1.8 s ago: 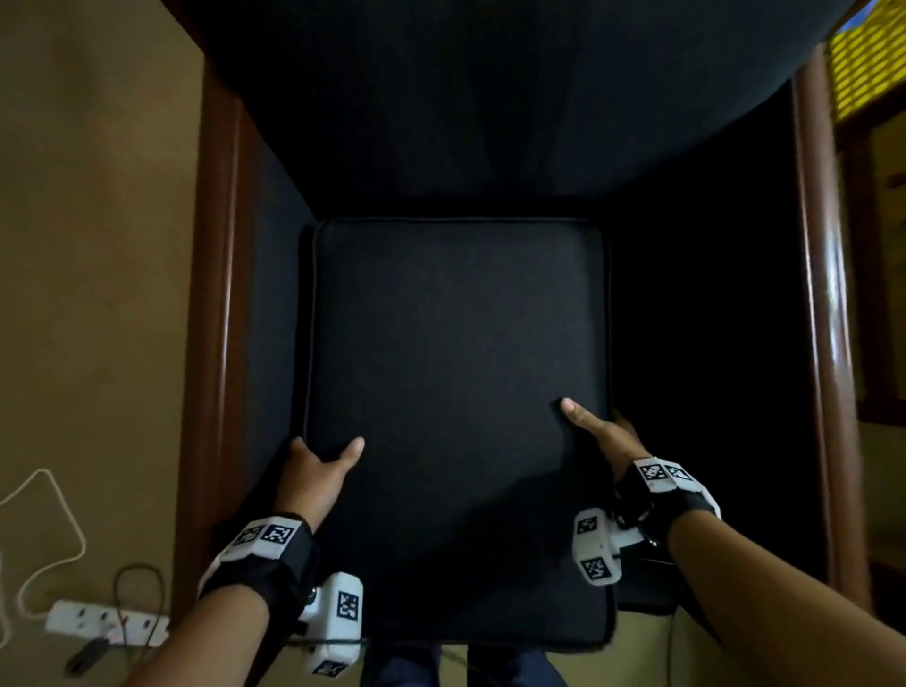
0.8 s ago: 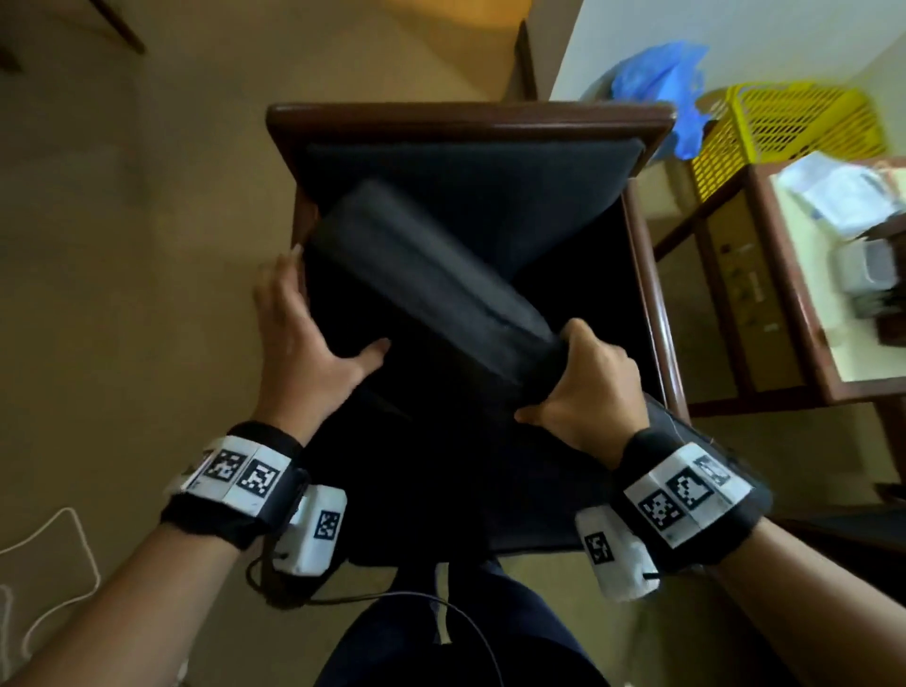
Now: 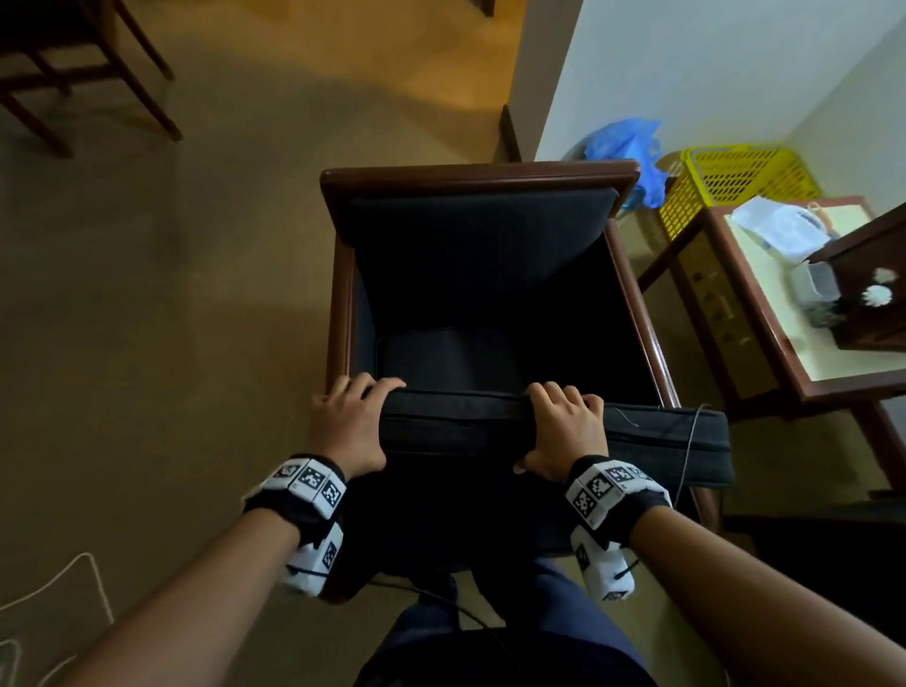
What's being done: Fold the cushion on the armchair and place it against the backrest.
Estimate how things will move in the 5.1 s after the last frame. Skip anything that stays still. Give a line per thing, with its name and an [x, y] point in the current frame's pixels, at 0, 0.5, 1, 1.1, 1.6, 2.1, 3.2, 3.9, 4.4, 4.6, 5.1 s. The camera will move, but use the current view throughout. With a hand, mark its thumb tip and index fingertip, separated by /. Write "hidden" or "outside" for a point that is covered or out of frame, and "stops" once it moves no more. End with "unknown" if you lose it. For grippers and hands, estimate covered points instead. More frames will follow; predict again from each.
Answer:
dark grey square cushion: [524, 460] [561, 434] [539, 414] [552, 420] [536, 416] [538, 410] [547, 381] [626, 357] [657, 386] [687, 371] [541, 426]
left hand: [377, 462]/[400, 389] [488, 416]/[499, 323] [574, 372]/[578, 304] [587, 372]/[589, 299] [518, 435]/[487, 289] [542, 414]/[499, 305] [482, 383]/[482, 296] [576, 374]/[512, 278] [553, 430]/[534, 336] [585, 399]/[581, 293] [545, 426]/[511, 357]
right hand: [510, 469]/[526, 395] [622, 438]/[618, 359] [596, 424]/[605, 346] [576, 426]/[587, 324] [582, 429]/[590, 338] [568, 414]/[559, 268] [621, 376]/[626, 288] [676, 381]/[702, 281] [692, 407]/[720, 306] [807, 372]/[835, 259] [656, 421]/[671, 377]

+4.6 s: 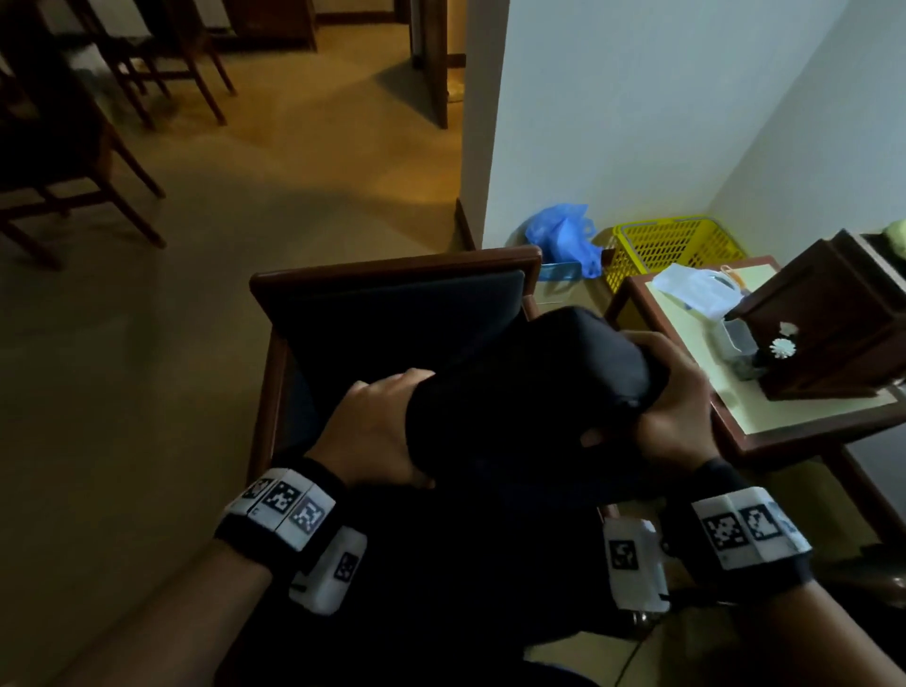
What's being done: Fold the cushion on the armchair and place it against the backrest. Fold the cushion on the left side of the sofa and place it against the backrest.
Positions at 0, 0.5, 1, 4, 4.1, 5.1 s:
dark grey square cushion: [510, 446] [429, 506] [439, 546] hidden hidden hidden
left hand: [438, 479]/[435, 377] [424, 507]/[401, 438] [240, 474]/[245, 518] unknown
right hand: [584, 443]/[602, 340] [542, 493]/[560, 446] [583, 424]/[579, 455] unknown

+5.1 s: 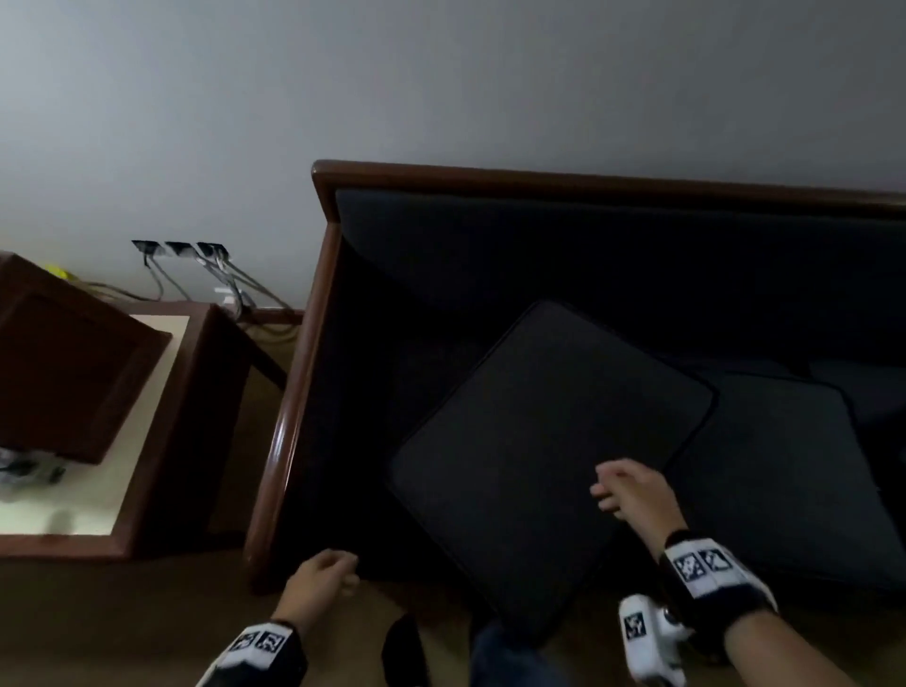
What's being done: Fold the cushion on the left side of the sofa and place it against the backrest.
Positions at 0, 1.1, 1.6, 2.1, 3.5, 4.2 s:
dark grey square cushion: [545, 460] [542, 431] [506, 379] [490, 395] [535, 315] [562, 414]

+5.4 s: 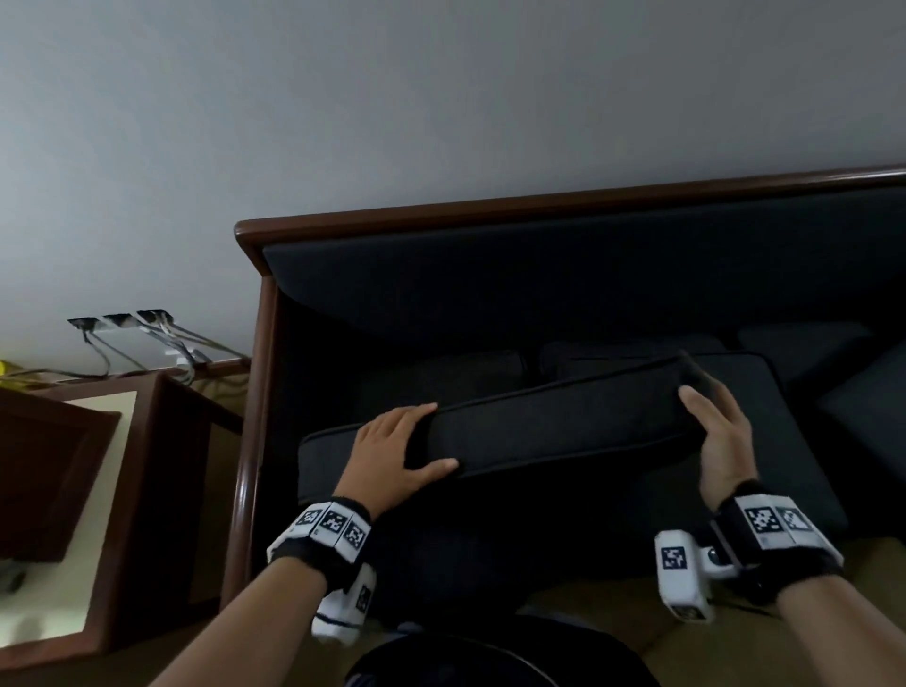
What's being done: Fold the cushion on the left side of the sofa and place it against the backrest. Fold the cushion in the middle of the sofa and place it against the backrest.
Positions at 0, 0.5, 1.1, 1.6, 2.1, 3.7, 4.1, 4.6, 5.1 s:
dark grey square cushion: [510, 453] [498, 459] [427, 381] [399, 332] stops
dark grey square cushion: [708, 467] [708, 467] [708, 467] [708, 467] [708, 467] [708, 467] [696, 434] [694, 445] [774, 416]
left hand: [455, 463]/[434, 405] [332, 453]/[314, 456] [266, 353]/[238, 350] [291, 376]/[275, 366] unknown
right hand: [681, 391]/[679, 370] [686, 395]/[679, 381] [557, 305]/[566, 293] [508, 342]/[518, 330] unknown

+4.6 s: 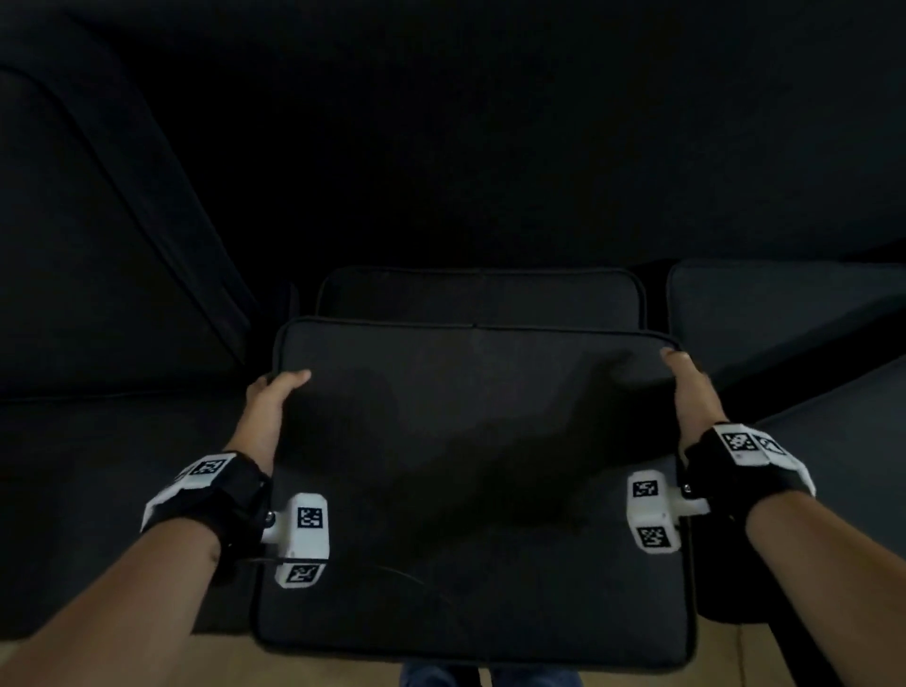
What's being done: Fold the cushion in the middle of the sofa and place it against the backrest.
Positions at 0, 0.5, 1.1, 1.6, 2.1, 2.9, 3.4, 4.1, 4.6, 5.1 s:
dark grey square cushion: [478, 489] [484, 547] [453, 486] [456, 580] outside [335, 527] [512, 516] [663, 654] [441, 566] [496, 567]
left hand: [314, 370]/[293, 371] outside/[136, 506] outside/[13, 521] outside outside unknown
right hand: [654, 344]/[662, 367] outside/[834, 447] [531, 557]/[650, 406] outside/[153, 521] outside outside outside unknown

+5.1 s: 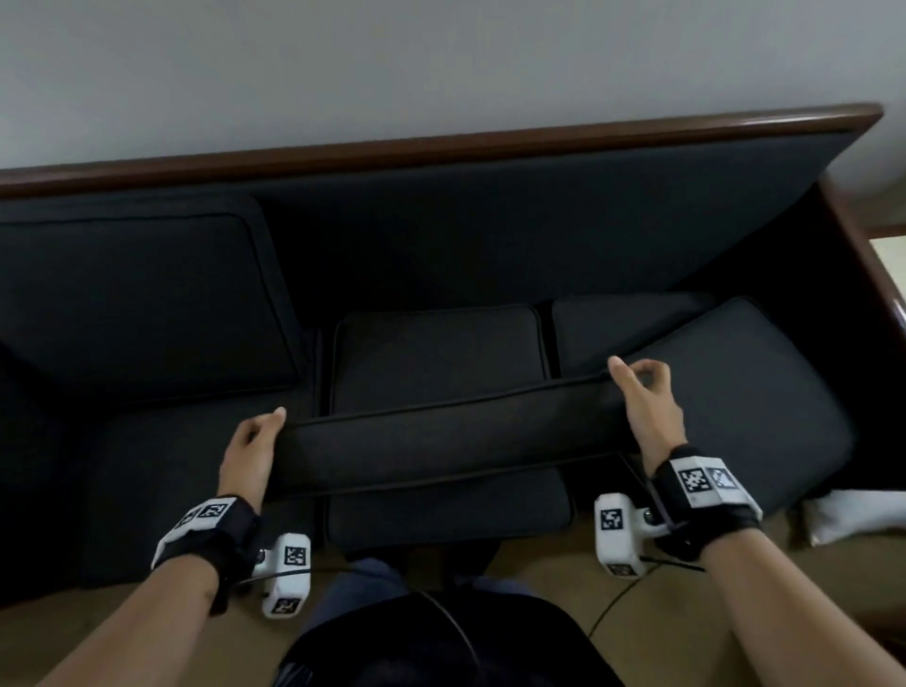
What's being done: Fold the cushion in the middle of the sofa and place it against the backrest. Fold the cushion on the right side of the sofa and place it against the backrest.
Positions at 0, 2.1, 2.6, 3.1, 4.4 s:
dark grey square cushion: [453, 446] [404, 284] stops
dark grey square cushion: [750, 404] [750, 404] [750, 404] [750, 404] [724, 400]

